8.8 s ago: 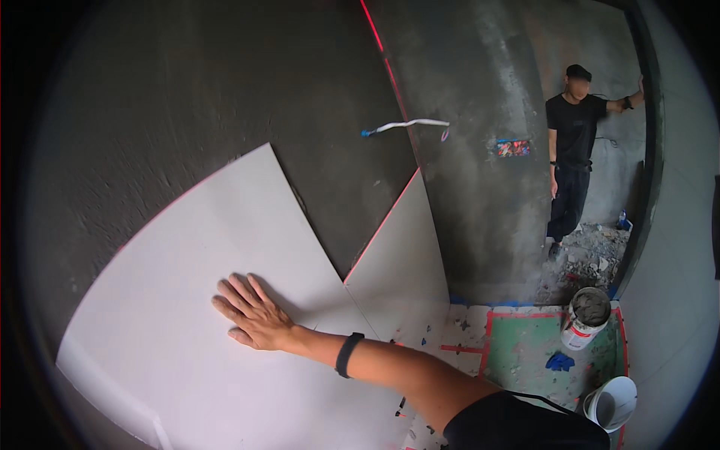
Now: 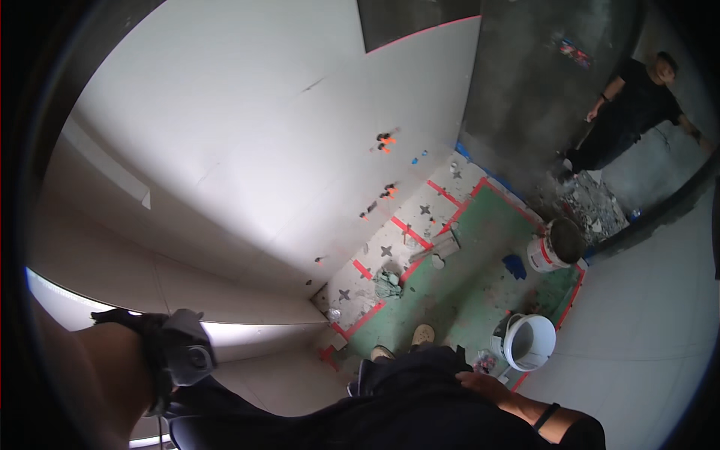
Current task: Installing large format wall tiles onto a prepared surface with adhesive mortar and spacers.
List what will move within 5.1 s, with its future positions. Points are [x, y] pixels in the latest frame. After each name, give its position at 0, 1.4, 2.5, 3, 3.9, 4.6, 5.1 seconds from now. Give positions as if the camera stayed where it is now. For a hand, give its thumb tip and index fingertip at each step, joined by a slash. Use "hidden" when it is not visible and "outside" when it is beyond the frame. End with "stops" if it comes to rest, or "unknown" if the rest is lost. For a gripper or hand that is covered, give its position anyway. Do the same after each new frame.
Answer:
large white wall tile: [225, 84] [225, 84] [219, 92] [210, 88] [208, 87] [219, 82] [224, 93]
right hand: [467, 408]/[460, 387] [434, 424]/[419, 409] [208, 68]/[208, 35] [205, 63]/[214, 31] [189, 74]/[192, 35] [256, 55]/[273, 23] [289, 58]/[285, 29]

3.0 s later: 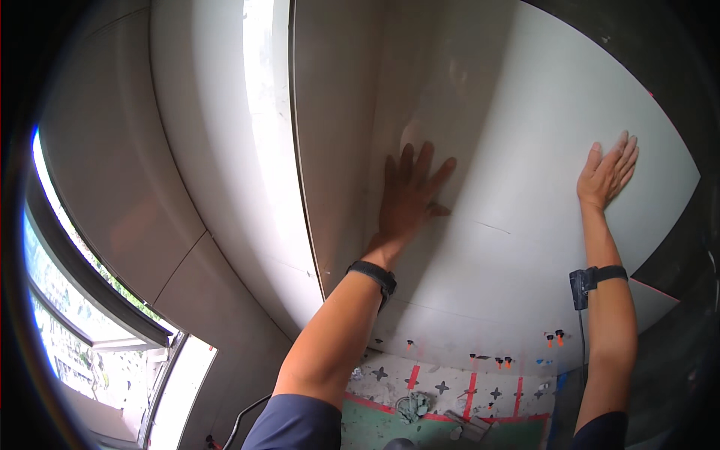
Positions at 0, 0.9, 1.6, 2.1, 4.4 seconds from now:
large white wall tile: [512, 129] [512, 127] [521, 135] [515, 146] [517, 140]
left hand: [445, 215]/[452, 160] [432, 208]/[428, 154] [420, 200]/[414, 150] unknown
right hand: [596, 142]/[626, 132] [580, 130]/[613, 110] [612, 183]/[643, 179] [622, 216]/[642, 193] [603, 223]/[629, 206]

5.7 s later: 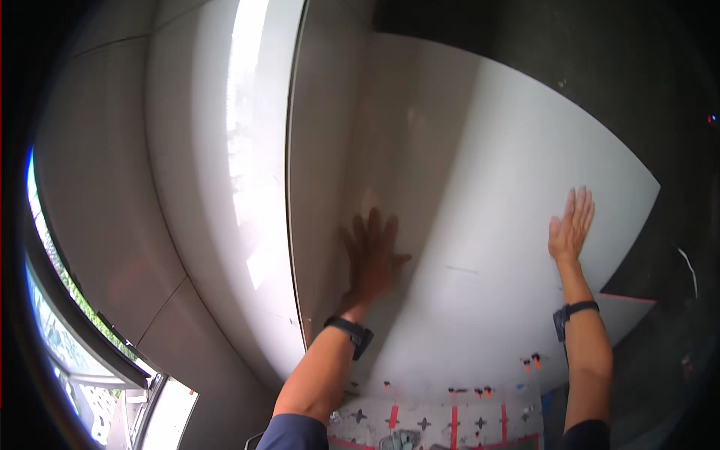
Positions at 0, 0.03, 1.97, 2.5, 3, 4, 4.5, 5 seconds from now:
large white wall tile: [484, 169] [485, 165] [458, 194] [468, 194] [478, 191] [489, 186] [477, 179] [480, 185]
left hand: [406, 259]/[390, 218] [403, 259]/[388, 218] [380, 299]/[367, 266] [390, 269]/[383, 225] [388, 261]/[367, 216] [445, 229]/[445, 193] [619, 207]/[627, 184] [626, 208]/[639, 187]
right hand: [554, 221]/[573, 195] [544, 219]/[562, 191] [384, 260]/[411, 263] [509, 308]/[513, 313] [546, 240]/[583, 224] [566, 330]/[578, 316] [587, 303]/[596, 294] [585, 298]/[588, 295]

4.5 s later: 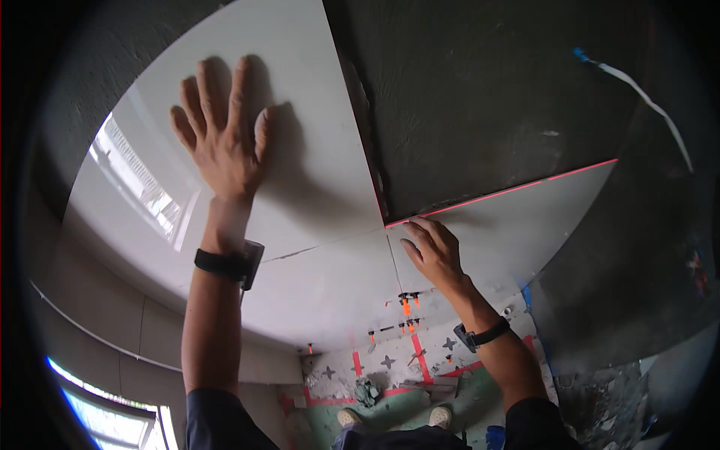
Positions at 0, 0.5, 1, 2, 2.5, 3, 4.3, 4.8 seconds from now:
large white wall tile: [231, 152] [239, 159] [238, 163] [255, 165] [254, 164] [251, 165] [240, 183] [240, 183]
left hand: [272, 105]/[249, 59] [274, 100]/[251, 47] [259, 82]/[217, 33] [255, 76]/[216, 28] [253, 80]/[215, 31] [245, 81]/[215, 32] [274, 445]/[275, 445] [315, 433]/[318, 428]
right hand: [405, 240]/[408, 225] [399, 233]/[394, 230] [394, 228]/[393, 226] [395, 226]/[394, 223] [394, 228]/[393, 224] [399, 230]/[396, 220] [393, 436]/[402, 433] outside

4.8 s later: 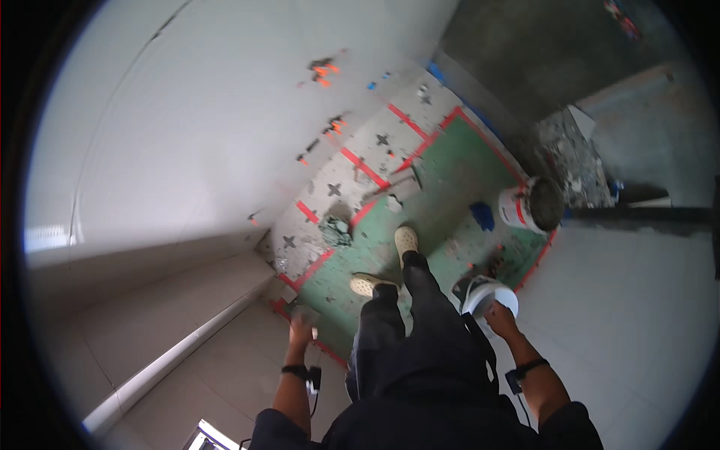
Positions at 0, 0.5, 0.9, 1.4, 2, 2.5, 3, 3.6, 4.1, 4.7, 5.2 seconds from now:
small white tile spacer: hidden hidden hidden hidden hidden [349, 180] [351, 180] [318, 281] [188, 305] [134, 273] [61, 280]
left hand: [314, 318]/[311, 311] [324, 335]/[310, 325] [330, 325]/[328, 313] [319, 316]/[318, 315] [324, 313]/[323, 307] [324, 312]/[323, 307] [326, 313]/[325, 306] [320, 294]/[312, 276] unknown
right hand: [485, 311]/[489, 313] [441, 260]/[442, 255] [360, 190]/[361, 189] [346, 185]/[348, 183] [347, 183]/[349, 181] [346, 180]/[348, 180] [348, 179]/[351, 179] [305, 293]/[311, 296] [182, 320]/[187, 307] [136, 285]/[137, 279] [65, 283]/[64, 285]

